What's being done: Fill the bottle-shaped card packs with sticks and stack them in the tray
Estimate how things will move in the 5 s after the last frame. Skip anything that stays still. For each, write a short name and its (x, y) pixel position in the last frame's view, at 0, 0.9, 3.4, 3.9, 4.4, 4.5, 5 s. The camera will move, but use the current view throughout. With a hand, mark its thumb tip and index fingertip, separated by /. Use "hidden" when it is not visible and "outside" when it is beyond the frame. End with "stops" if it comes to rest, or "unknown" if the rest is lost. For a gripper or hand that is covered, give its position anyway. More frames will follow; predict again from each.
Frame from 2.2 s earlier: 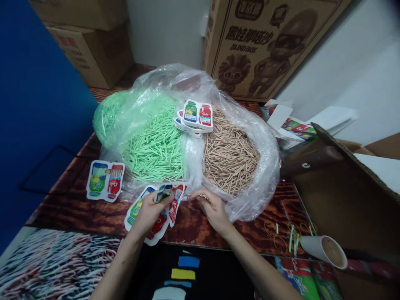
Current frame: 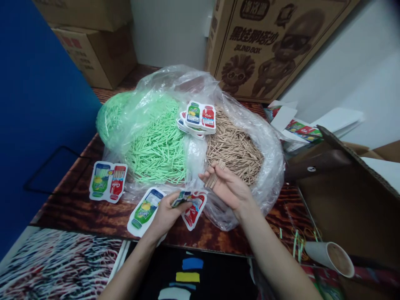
green and red bottle-shaped pack: (188, 205) (179, 199) (106, 187) stops
bunch of green sticks: hidden hidden (183, 143) (184, 140) (171, 179) (172, 196) (185, 195)
left hand: (191, 204)/(190, 203) (180, 198)/(181, 199) unknown
right hand: (214, 167)/(212, 168) (193, 197)/(188, 199) (177, 148)/(176, 151) (178, 143)/(178, 145) (166, 177)/(169, 181) (165, 193)/(167, 195) (177, 202)/(177, 206)

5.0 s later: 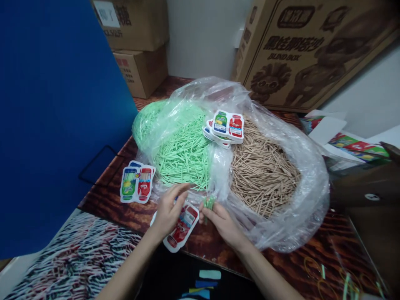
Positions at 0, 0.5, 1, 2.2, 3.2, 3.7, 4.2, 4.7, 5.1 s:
green and red bottle-shaped pack: (177, 225) (177, 225) (177, 219) (192, 228) (212, 228) (217, 219) (218, 212) (226, 219) (219, 218)
bunch of green sticks: (209, 203) (210, 216) (210, 217) (217, 205) (213, 195) hidden hidden hidden hidden
left hand: (185, 194)/(191, 188) (174, 209)/(168, 196) (166, 201)/(164, 207) (183, 206)/(183, 209) (202, 206)/(203, 205) (205, 204)/(205, 200) (211, 213)/(210, 216) (218, 215)/(214, 220) (216, 215)/(213, 218)
right hand: (202, 210)/(200, 214) (206, 216)/(201, 220) (206, 216)/(201, 221) (211, 206)/(207, 210) (210, 197)/(205, 191) (219, 208)/(208, 200) (221, 212)/(222, 215) (237, 204)/(232, 215) (236, 195)/(240, 193)

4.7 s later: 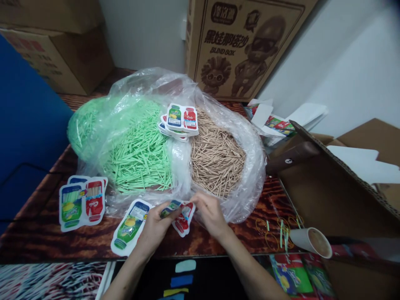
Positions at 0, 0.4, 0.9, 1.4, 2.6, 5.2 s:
green and red bottle-shaped pack: (179, 214) (177, 214) (166, 214) (167, 213) (143, 187) (134, 189)
bunch of brown sticks: hidden hidden hidden (222, 170) (184, 211) (194, 202)
left hand: (180, 210)/(178, 215) (179, 211)/(178, 214) (171, 212)/(168, 216) (172, 211)/(170, 213) (151, 188)/(152, 181) (138, 190)/(137, 184)
right hand: (195, 194)/(193, 205) (199, 185)/(203, 182) (203, 182)/(202, 184) (217, 167)/(220, 173) (179, 213)/(179, 216) (186, 200)/(184, 202)

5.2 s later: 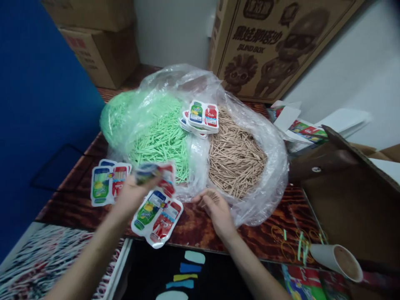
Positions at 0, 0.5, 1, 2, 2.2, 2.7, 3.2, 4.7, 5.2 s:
green and red bottle-shaped pack: (156, 177) (186, 202) (189, 205) (174, 201) (169, 205) (107, 189) (112, 185) stops
bunch of brown sticks: (212, 197) (204, 175) (203, 179) hidden hidden hidden hidden hidden hidden
bunch of green sticks: hidden hidden hidden hidden hidden hidden hidden (173, 198) (192, 204)
left hand: (160, 177)/(159, 172) (187, 201)/(187, 201) (191, 204)/(190, 205) (175, 201)/(177, 197) (169, 204)/(170, 202) (106, 184)/(101, 182) (101, 180)/(95, 176) (172, 177)/(179, 175) (149, 199)/(153, 195)
right hand: (204, 194)/(201, 195) (203, 165)/(202, 169) (203, 167)/(202, 171) (188, 202)/(181, 199) (178, 209)/(170, 205) (164, 175)/(161, 178) (158, 166)/(159, 168) (163, 199)/(170, 200) (186, 204)/(185, 209)

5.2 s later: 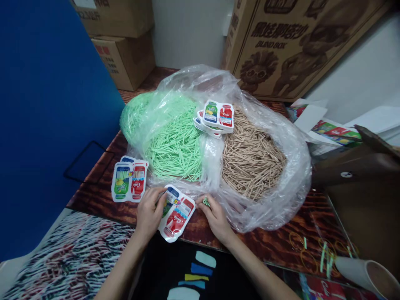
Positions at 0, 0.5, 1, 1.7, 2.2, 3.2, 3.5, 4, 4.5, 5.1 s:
green and red bottle-shaped pack: (173, 212) (174, 210) (172, 210) (174, 208) (200, 219) (201, 215) (209, 208) (209, 204) (217, 207) (217, 197)
bunch of green sticks: (206, 203) (208, 210) (208, 209) (209, 204) (213, 178) hidden hidden hidden hidden hidden
left hand: (165, 195)/(168, 191) (169, 197)/(163, 190) (163, 195)/(161, 197) (163, 197)/(166, 193) (193, 200)/(196, 202) (200, 220)/(198, 214) (207, 206)/(207, 207) (211, 199)/(208, 204) (217, 204)/(216, 203) (218, 195)/(215, 199)
right hand: (200, 203)/(198, 208) (201, 208)/(199, 212) (201, 206)/(198, 211) (203, 205)/(199, 209) (213, 169)/(211, 172) (208, 204)/(199, 190) (213, 200)/(217, 210) (240, 193)/(238, 197) (225, 201)/(224, 205) (262, 188)/(253, 181)

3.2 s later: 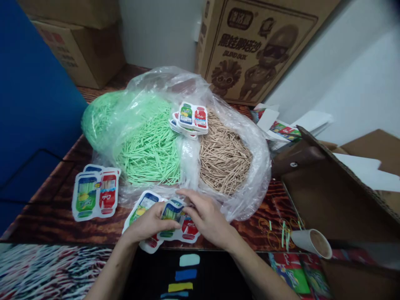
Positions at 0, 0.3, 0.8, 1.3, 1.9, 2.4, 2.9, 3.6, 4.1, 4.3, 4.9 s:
green and red bottle-shaped pack: (180, 220) (191, 210) (193, 206) (201, 206) (202, 196) (201, 196) (210, 194) (212, 171) (212, 194) (184, 183) (158, 193)
bunch of brown sticks: hidden hidden hidden hidden hidden hidden (227, 167) (224, 175) (209, 218) (193, 200) (192, 214)
left hand: (180, 224)/(179, 218) (187, 209)/(187, 210) (191, 201)/(188, 206) (197, 205)/(196, 204) (197, 196)/(195, 200) (196, 196)/(192, 199) (202, 194)/(197, 195) (204, 174)/(199, 171) (207, 194)/(204, 195) (181, 186)/(179, 183) (162, 193)/(158, 188)
right hand: (187, 207)/(177, 194) (192, 201)/(197, 211) (217, 191)/(215, 195) (204, 201)/(203, 204) (236, 184)/(228, 178) (227, 180)/(223, 182) (221, 159)/(224, 163) (221, 175)/(217, 173) (190, 206)/(190, 210) (189, 206)/(188, 210) (186, 211)/(181, 215)

